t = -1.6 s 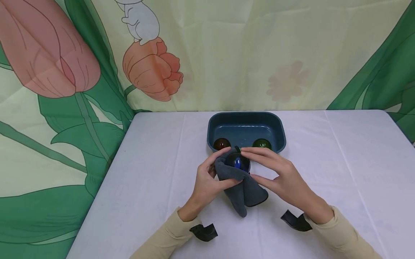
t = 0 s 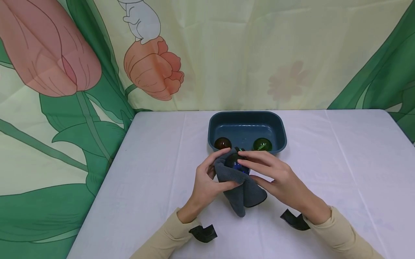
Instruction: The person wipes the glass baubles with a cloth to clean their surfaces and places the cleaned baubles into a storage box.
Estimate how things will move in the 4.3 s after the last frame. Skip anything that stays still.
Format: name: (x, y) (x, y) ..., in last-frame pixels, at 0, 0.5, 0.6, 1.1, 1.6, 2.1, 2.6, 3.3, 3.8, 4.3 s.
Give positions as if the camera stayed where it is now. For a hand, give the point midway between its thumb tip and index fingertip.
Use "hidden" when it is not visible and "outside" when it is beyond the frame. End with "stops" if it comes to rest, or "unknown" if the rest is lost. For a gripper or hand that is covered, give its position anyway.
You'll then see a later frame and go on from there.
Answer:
blue glass ball: (237, 164) (237, 164) (237, 165) (238, 165) (239, 164) (239, 163) (240, 163) (238, 163) (241, 163) (254, 154)
dark gray and green cloth: (239, 186) (241, 187) (240, 188) (241, 188) (242, 188) (241, 187) (241, 187) (241, 186) (243, 186) (249, 177)
left hand: (237, 164) (237, 164) (236, 164) (237, 165) (236, 163) (239, 163) (238, 163) (238, 163) (239, 163) (245, 156)
right hand: (247, 171) (249, 167) (248, 168) (246, 169) (249, 170) (250, 167) (248, 170) (250, 165) (247, 169) (259, 157)

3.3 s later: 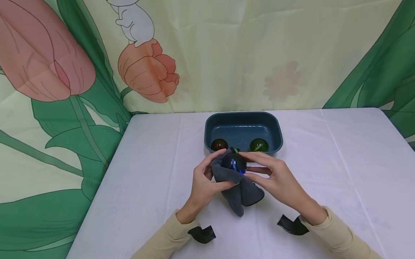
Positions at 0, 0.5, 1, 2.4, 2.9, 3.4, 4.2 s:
blue glass ball: (234, 165) (237, 165) (250, 156) (249, 140) (243, 139) (242, 141) (241, 145)
dark gray and green cloth: (237, 188) (239, 188) (245, 179) (226, 180) (222, 181) (220, 183) (219, 184)
left hand: (234, 165) (235, 165) (241, 158) (212, 174) (205, 176) (202, 181) (204, 171)
right hand: (246, 166) (243, 171) (254, 158) (250, 141) (244, 139) (242, 141) (246, 138)

